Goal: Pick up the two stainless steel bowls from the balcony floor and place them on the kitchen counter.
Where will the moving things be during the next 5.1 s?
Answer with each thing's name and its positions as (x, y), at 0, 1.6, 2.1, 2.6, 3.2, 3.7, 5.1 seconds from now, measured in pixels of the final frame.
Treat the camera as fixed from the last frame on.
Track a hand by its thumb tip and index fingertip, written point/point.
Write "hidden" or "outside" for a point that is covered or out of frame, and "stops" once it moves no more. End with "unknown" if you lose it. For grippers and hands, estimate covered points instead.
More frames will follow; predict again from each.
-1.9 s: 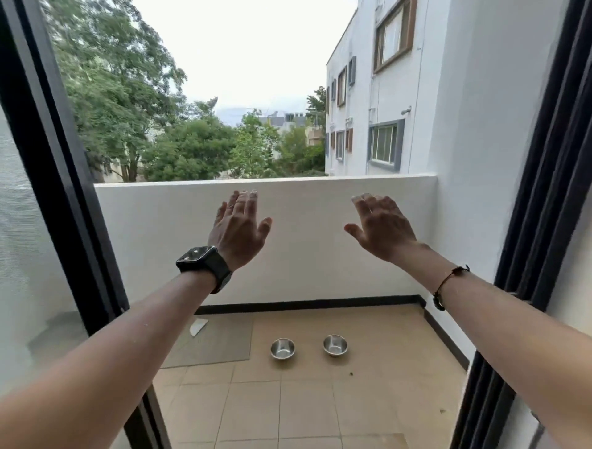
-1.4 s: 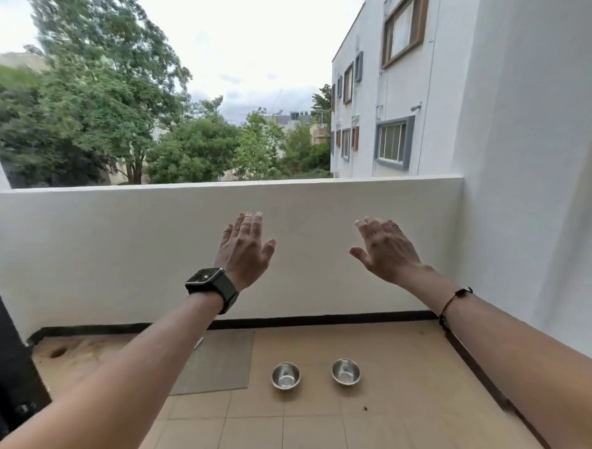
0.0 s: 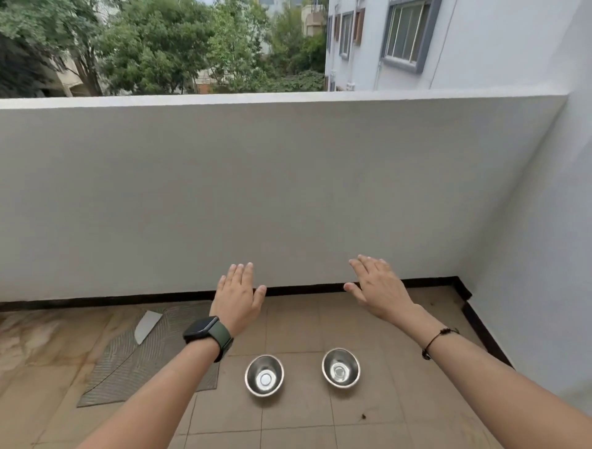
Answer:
stainless steel bowl: (265, 376) (267, 369) (274, 357) (334, 282) (513, 351) hidden hidden
stainless steel bowl: (340, 368) (338, 362) (343, 351) (396, 314) outside hidden hidden
left hand: (260, 282)/(248, 260) (272, 388)/(271, 397) (287, 418)/(283, 416) (315, 303)/(316, 297) (448, 341)/(454, 341) outside unknown
right hand: (344, 281)/(351, 256) (342, 378)/(354, 383) (351, 377)/(354, 376) (403, 355)/(409, 349) outside unknown

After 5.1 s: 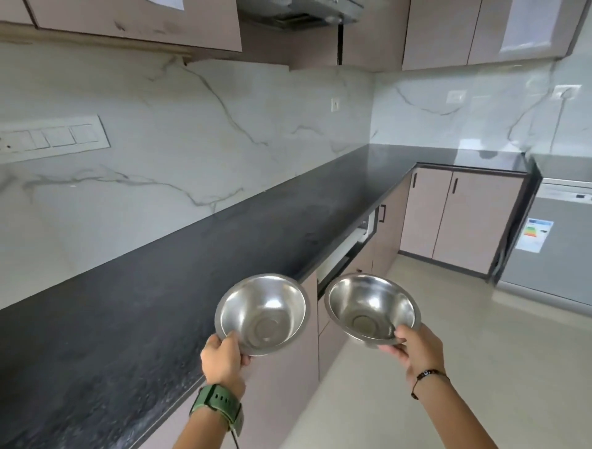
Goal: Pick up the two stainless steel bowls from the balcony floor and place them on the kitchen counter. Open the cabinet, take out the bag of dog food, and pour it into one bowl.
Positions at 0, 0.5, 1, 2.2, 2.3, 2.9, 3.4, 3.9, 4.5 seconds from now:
stainless steel bowl: (263, 314) (237, 234) (197, 214) (153, 223) (152, 218) (152, 218) hidden hidden hidden
stainless steel bowl: (372, 309) (297, 195) (252, 176) (214, 179) (210, 176) stops
cabinet door with WS 19 label: (139, 22) (139, 22) (139, 22) (139, 22) (139, 22) (139, 22) outside outside outside
left hand: (236, 341)/(236, 338) (209, 287)/(212, 283) (144, 303)/(140, 299) (110, 298)/(112, 304) (104, 300)/(100, 307) (78, 157)/(62, 143) outside outside outside
right hand: (393, 331)/(390, 317) (318, 248)/(316, 240) (252, 231)/(249, 226) (231, 231)/(231, 236) (235, 230)/(239, 235) (160, 157)/(157, 159) (11, 45)/outside (12, 40)/(2, 6) outside

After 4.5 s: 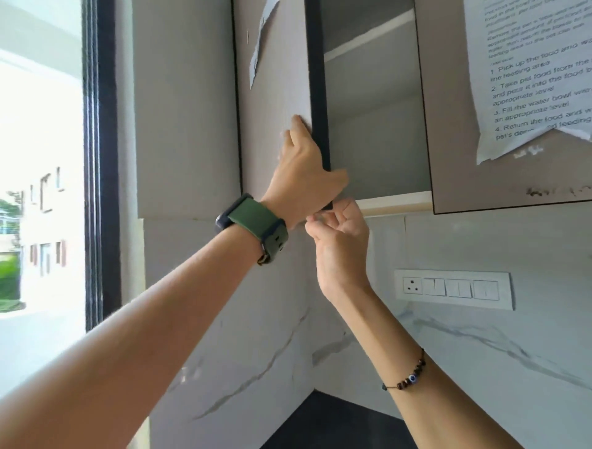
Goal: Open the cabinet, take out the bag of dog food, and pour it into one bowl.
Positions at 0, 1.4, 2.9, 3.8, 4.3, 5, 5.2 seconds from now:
cabinet door with WS 19 label: (279, 97) (147, 109) (254, 159) stops
cabinet door with instruction sheet: (509, 102) hidden outside outside outside hidden hidden
left hand: (336, 165)/(317, 137) (9, 202)/(27, 186) (441, 176)/(448, 168) (471, 140)/(469, 139) outside unknown
right hand: (301, 224)/(311, 208) (125, 247)/(86, 200) (505, 207)/(466, 161) outside/(541, 111) outside unknown

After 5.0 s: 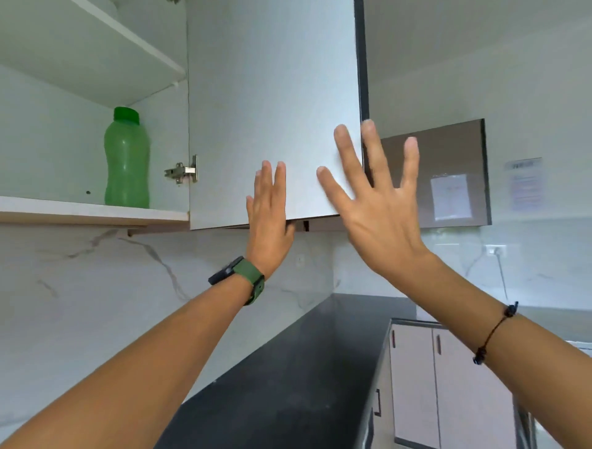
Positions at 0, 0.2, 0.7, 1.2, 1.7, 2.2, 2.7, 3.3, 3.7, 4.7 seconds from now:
cabinet door with instruction sheet: (276, 109) (279, 115) (272, 124) (285, 125) (233, 146) hidden hidden hidden hidden hidden
left hand: (283, 220)/(277, 163) (293, 219)/(295, 168) (304, 222)/(308, 180) (228, 243)/(238, 208) (95, 231)/(107, 188) outside unknown
right hand: (370, 179)/(334, 165) (361, 203)/(335, 173) (386, 215)/(345, 186) (349, 238)/(332, 201) (152, 231)/(145, 202) outside unknown

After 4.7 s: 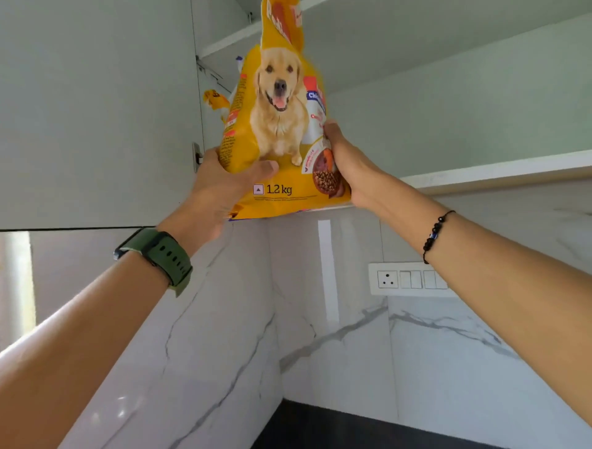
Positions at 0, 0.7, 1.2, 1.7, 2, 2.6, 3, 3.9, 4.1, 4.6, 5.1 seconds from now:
yellow dog food bag: (280, 125) outside outside outside outside outside outside outside outside outside outside
left hand: (277, 161)/(239, 147) outside outside outside outside outside outside outside outside outside outside
right hand: (326, 121)/(302, 153) outside outside outside outside unknown

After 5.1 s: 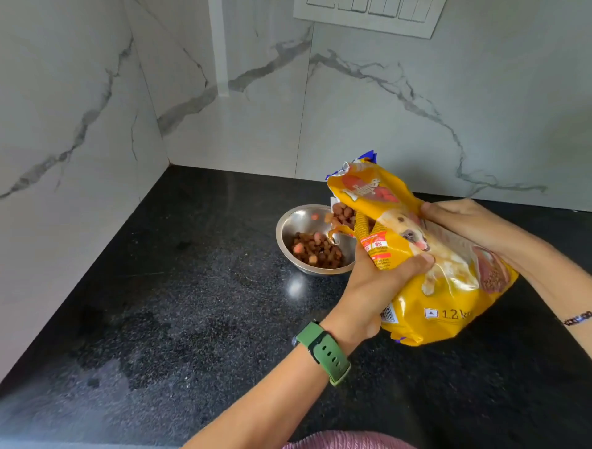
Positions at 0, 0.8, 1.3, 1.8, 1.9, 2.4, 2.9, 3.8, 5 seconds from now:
yellow dog food bag: (422, 250) (419, 254) (419, 254) (424, 252) (425, 256) (424, 252) (425, 257) (433, 248) (434, 259)
left hand: (431, 257)/(394, 234) (428, 252)/(397, 236) (430, 256)/(396, 237) (436, 251)/(405, 232) (440, 250)/(406, 234) (439, 248)/(409, 234) (441, 252)/(418, 242) (450, 242)/(429, 236) (453, 262)/(432, 249)
right hand: (418, 203)/(407, 225) (415, 204)/(408, 227) (413, 205)/(410, 228) (415, 206)/(413, 229) (415, 206)/(416, 232) (416, 201)/(418, 229) (416, 206)/(422, 234) (419, 198)/(430, 224) (427, 213)/(439, 245)

